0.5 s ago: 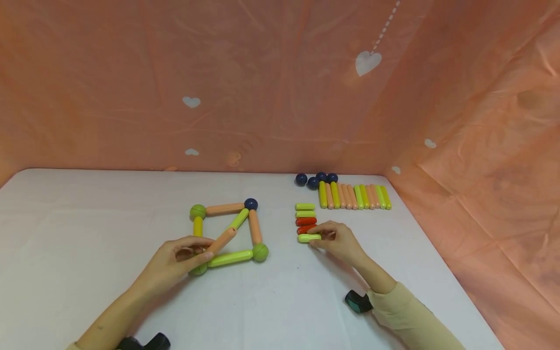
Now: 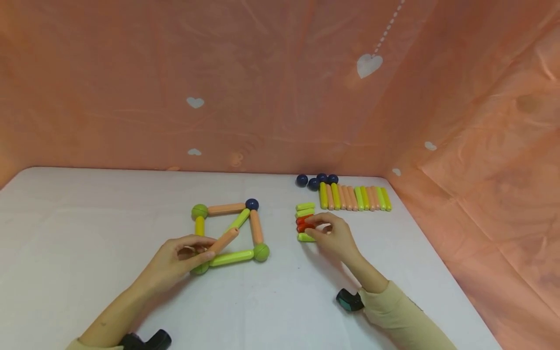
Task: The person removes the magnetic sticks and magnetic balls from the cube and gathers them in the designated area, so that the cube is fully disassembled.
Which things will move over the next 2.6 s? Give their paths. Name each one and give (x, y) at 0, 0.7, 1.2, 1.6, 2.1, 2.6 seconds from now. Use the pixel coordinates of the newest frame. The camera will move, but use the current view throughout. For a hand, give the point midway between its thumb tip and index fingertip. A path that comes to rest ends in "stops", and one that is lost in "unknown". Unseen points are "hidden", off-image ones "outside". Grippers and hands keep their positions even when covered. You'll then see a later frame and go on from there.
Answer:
long peach magnetic stick: (223, 242) (224, 242) (222, 245) (225, 252) (231, 253) hidden
left hand: (211, 248) (213, 248) (211, 255) (205, 261) stops
right hand: (302, 228) (243, 232) (232, 236) (233, 248) (239, 249) unknown

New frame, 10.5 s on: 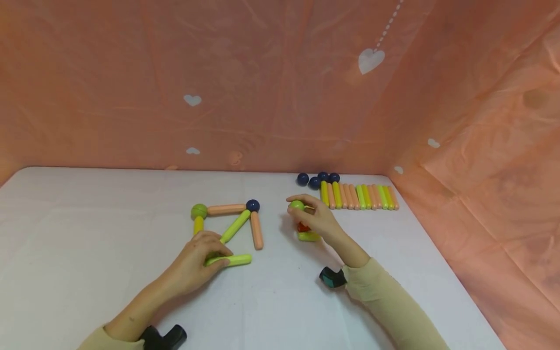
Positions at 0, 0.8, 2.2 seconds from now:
green magnetic ball: (297, 207) (298, 184) (298, 178)
right hand: (284, 206) (291, 182) (297, 176)

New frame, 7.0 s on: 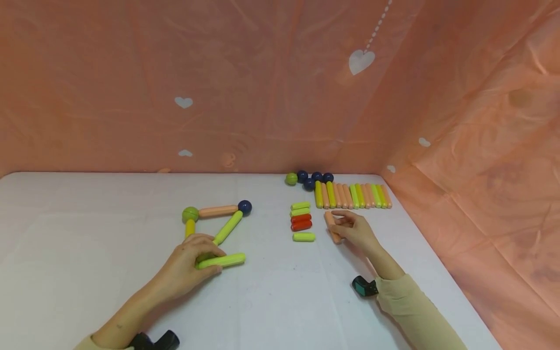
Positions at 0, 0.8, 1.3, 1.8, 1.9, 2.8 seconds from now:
long lime magnetic stick: (221, 261) (221, 261) (221, 260) (221, 261) (221, 261) (238, 254)
left hand: (221, 263) (220, 263) (220, 263) (209, 257) (201, 257) (192, 270)
right hand: (328, 220) (287, 221) (248, 248) (233, 257) (232, 258) (237, 253)

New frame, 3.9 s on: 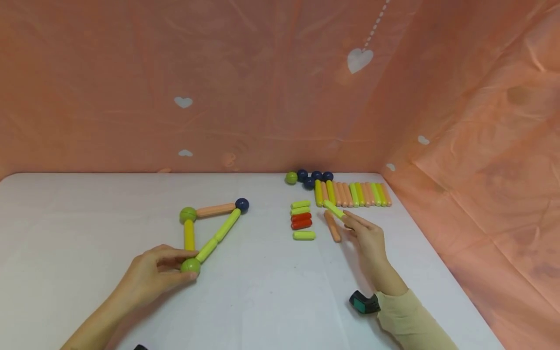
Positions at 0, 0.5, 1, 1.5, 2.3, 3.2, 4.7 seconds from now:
long lime magnetic stick: (338, 212) (343, 220) (338, 222) stops
green magnetic ball: (191, 266) (191, 267) (191, 267) (191, 270) (198, 278) (223, 279) (252, 250)
long yellow magnetic stick: (189, 235) (189, 235) (189, 235) (189, 235) (192, 248) (201, 258) (220, 256)
magnetic stick and ball frame: (213, 227) (213, 227) (213, 227) (214, 227) (212, 232) (212, 235) (204, 239)
left hand: (195, 265) (196, 265) (196, 263) (185, 221) (185, 220) (182, 237) (188, 260)
right hand: (340, 216) (347, 222) (344, 224) (341, 219) (296, 230) (250, 250) (241, 253)

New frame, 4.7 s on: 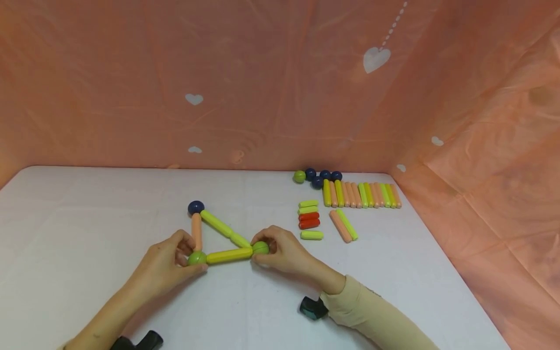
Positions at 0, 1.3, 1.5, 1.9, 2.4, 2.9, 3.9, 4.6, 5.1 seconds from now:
green magnetic ball: (261, 250) (281, 194) (282, 186) stops
long yellow magnetic stick: (229, 256) (229, 266) (229, 266) (229, 266) (229, 266) (229, 266) (229, 266) (244, 261) (293, 232)
right hand: (249, 252) (273, 192) (275, 185) (275, 182) (275, 181) (263, 201) (234, 270) (249, 261) (295, 238)

